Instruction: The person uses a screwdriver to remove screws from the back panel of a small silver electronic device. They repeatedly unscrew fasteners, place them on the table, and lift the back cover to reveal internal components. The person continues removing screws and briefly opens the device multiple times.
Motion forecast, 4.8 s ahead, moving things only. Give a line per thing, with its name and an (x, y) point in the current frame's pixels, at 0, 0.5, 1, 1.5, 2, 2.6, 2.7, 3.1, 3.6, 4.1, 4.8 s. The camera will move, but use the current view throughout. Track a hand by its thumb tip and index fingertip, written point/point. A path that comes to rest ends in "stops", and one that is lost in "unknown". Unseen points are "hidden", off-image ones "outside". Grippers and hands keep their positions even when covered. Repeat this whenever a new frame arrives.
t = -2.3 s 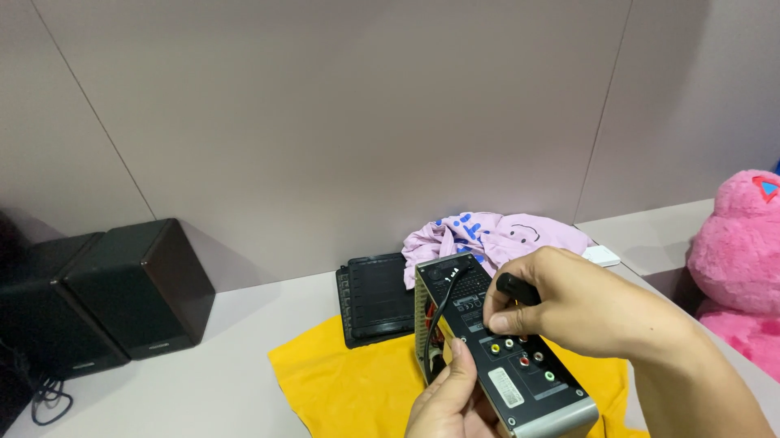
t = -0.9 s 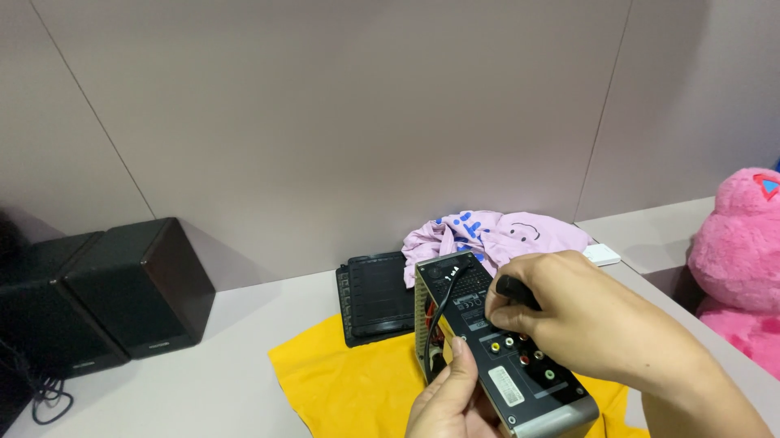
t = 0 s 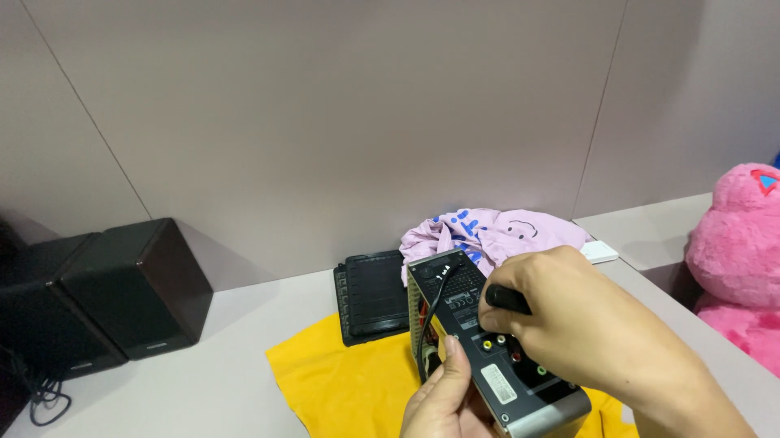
small silver electronic device: (492, 350) (494, 353) (491, 353) (489, 347) (480, 352) (485, 345) (485, 346) (475, 346) (488, 342) (496, 351) (496, 354)
black-handled screwdriver: (512, 301) (510, 293) (512, 292) (554, 277) (544, 273) (537, 274) (527, 282) (503, 287) (509, 286) (493, 280) (510, 281)
left hand: (455, 338)/(482, 327) (458, 337)/(482, 331) (457, 338)/(481, 334) (453, 347)/(463, 346) (406, 365)/(433, 356) (435, 367)/(463, 356) (438, 369)/(461, 354) (465, 363)/(467, 340) (487, 349)/(488, 325) (497, 355)/(497, 334) (499, 362)/(503, 344)
right hand: (492, 319)/(503, 338) (493, 316)/(493, 333) (497, 322)/(493, 330) (507, 302)/(514, 316) (501, 300)/(513, 319) (494, 305)/(501, 316) (487, 315)/(494, 323) (468, 320)/(469, 323) (483, 317)/(486, 329) (496, 322)/(491, 323) (495, 326)/(495, 328)

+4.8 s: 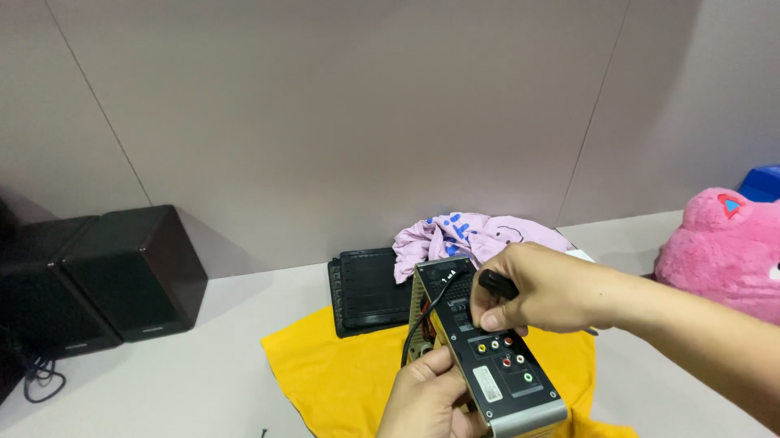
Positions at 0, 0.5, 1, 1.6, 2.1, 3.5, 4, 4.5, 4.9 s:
small silver electronic device: (484, 349) (480, 349) (479, 347) (471, 374) (474, 357) (471, 348) stops
black-handled screwdriver: (502, 286) (489, 300) (475, 286) (492, 297) (534, 305) (493, 290) (491, 291) (508, 274) (531, 243)
left hand: (486, 356)/(491, 341) (478, 358)/(483, 337) (479, 351)/(482, 333) (467, 369)/(474, 350) (471, 371)/(480, 344) (469, 364)/(476, 340) (478, 365)/(483, 343) (437, 351)/(461, 341) (464, 327)/(476, 339)
right hand: (486, 324)/(486, 326) (482, 332)/(476, 336) (482, 324)/(480, 327) (472, 334)/(470, 334) (491, 326)/(477, 314) (471, 319)/(475, 320) (479, 318)/(483, 322) (474, 298)/(471, 283) (525, 244)/(517, 232)

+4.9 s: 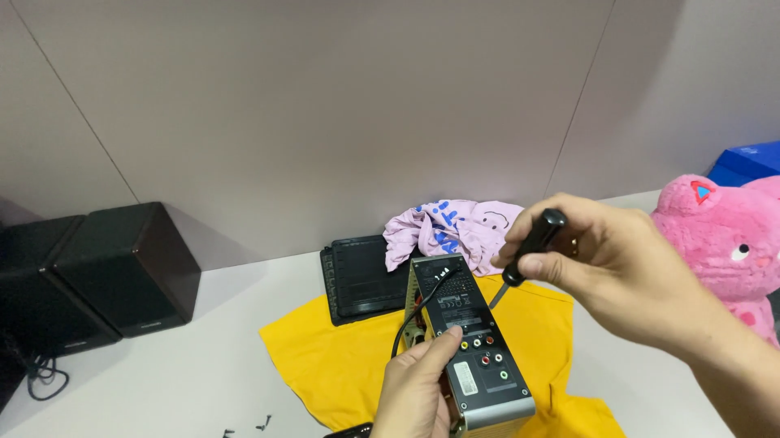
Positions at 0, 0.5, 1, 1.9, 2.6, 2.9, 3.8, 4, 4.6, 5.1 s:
black-handled screwdriver: (522, 262) (500, 280) (502, 276) (504, 275) (512, 273) (511, 273) (489, 283) (482, 285) (479, 278) (489, 286)
left hand: (458, 327)/(468, 337) (455, 320)/(469, 338) (460, 320)/(473, 330) (467, 324)/(471, 331) (467, 325)/(473, 335) (467, 325)/(472, 336) (439, 325)/(457, 326) (443, 325)/(455, 320) stops
right hand: (517, 262)/(509, 251) (493, 282)/(489, 274) (494, 277)/(489, 270) (495, 279)/(494, 267) (503, 275)/(500, 264) (503, 277)/(502, 265) (480, 275)/(486, 259) (467, 270)/(468, 257) (478, 273)/(457, 270) (464, 267)/(492, 268)

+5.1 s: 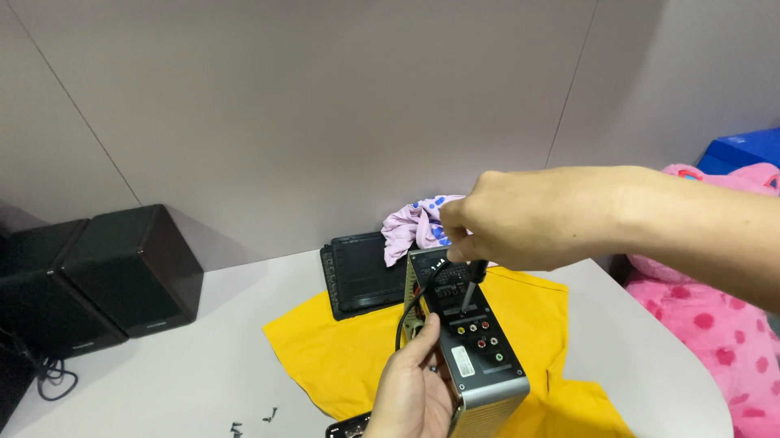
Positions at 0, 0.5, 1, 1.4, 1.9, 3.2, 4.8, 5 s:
small silver electronic device: (463, 337) (463, 338) (465, 337) (459, 339) (459, 338) (483, 337) (500, 318) (496, 320)
black-handled screwdriver: (477, 271) (477, 264) (474, 276) (479, 280) (481, 266) (555, 256) (602, 289) (599, 284)
left hand: (433, 315)/(452, 306) (434, 317)/(451, 306) (434, 317)/(450, 306) (432, 315)/(453, 307) (434, 317)/(456, 310) (490, 334)/(503, 307) (466, 358)/(419, 311) (498, 399)/(414, 322)
right hand: (452, 255)/(479, 255) (472, 260)/(464, 256) (456, 267)/(468, 254) (465, 279)/(475, 247) (492, 281)/(496, 273) (517, 279)/(541, 284) (575, 337)/(590, 337) (565, 336)/(581, 338)

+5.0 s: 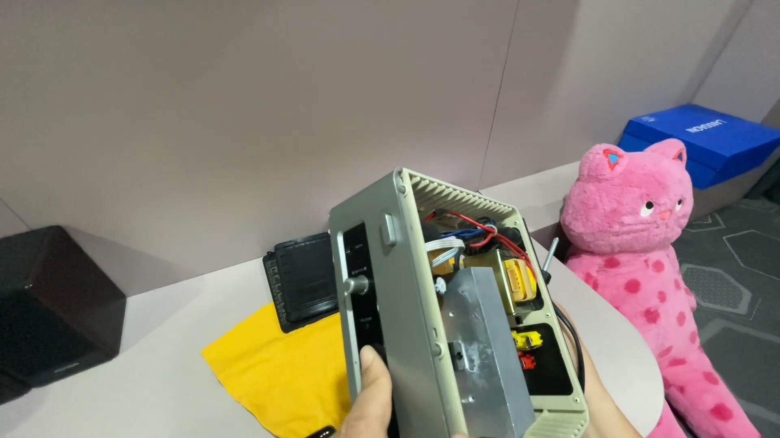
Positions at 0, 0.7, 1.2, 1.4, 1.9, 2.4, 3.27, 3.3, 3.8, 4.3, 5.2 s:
small silver electronic device: (453, 316) (461, 335) (459, 346) (454, 347) (411, 383) (417, 371) (463, 354) (461, 354) (422, 361) (419, 379) (419, 379)
black-handled screwdriver: (547, 268) (566, 255) (510, 232) (504, 239) (471, 274) (553, 318) (499, 223) (487, 221) (409, 243) (401, 272) (381, 280)
small black screw: hidden hidden hidden hidden hidden hidden hidden hidden hidden (323, 361) (347, 327)
left hand: (459, 410)/(366, 335) (410, 388)/(389, 414) (436, 401)/(414, 435) (379, 355)/(393, 379) (362, 315)/(392, 317) (478, 425)/outside (458, 348)/(444, 399) (454, 349)/(441, 401) (410, 354)/(403, 402) (256, 345)/(325, 304) (335, 326)/(350, 319)
right hand: (520, 322)/(535, 322) (527, 267)/(551, 282) (481, 256)/(500, 261) (476, 261)/(496, 268) (417, 291)/(456, 303) (522, 319)/(533, 332) (461, 242)/(486, 253) (451, 240)/(476, 250) (373, 284)/(408, 284) (358, 323)/(404, 314) (353, 324)/(354, 327)

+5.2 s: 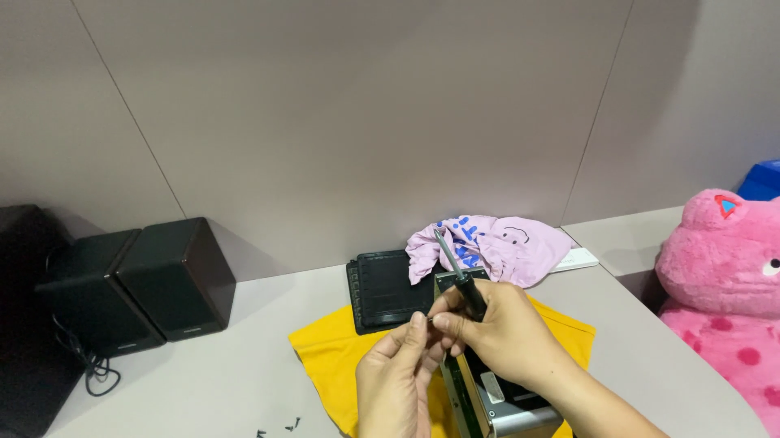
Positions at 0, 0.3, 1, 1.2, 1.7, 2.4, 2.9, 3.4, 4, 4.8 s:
small silver electronic device: (490, 375) (490, 375) (488, 363) (489, 362) (491, 364) (492, 363) (494, 355) (497, 356) (500, 358) (503, 367)
black-handled screwdriver: (463, 282) (464, 290) (516, 255) (517, 255) (517, 257) (515, 255) (538, 272) (514, 287) (499, 291) (480, 294)
left hand: (419, 316)/(431, 314) (432, 334)/(433, 323) (475, 374)/(474, 348) (479, 360)/(467, 346) (482, 358)/(467, 346) (467, 357)/(452, 356) (473, 356)/(460, 354) (475, 355)/(457, 361) (478, 358)/(459, 362) (485, 363)/(463, 360)
right hand: (435, 317)/(436, 320) (433, 327)/(437, 323) (470, 282)/(471, 277) (469, 284)/(473, 277) (470, 286)/(475, 278) (470, 284)/(476, 278) (501, 317)/(531, 304) (491, 339)/(508, 329) (493, 345)/(520, 315) (489, 343)/(513, 325)

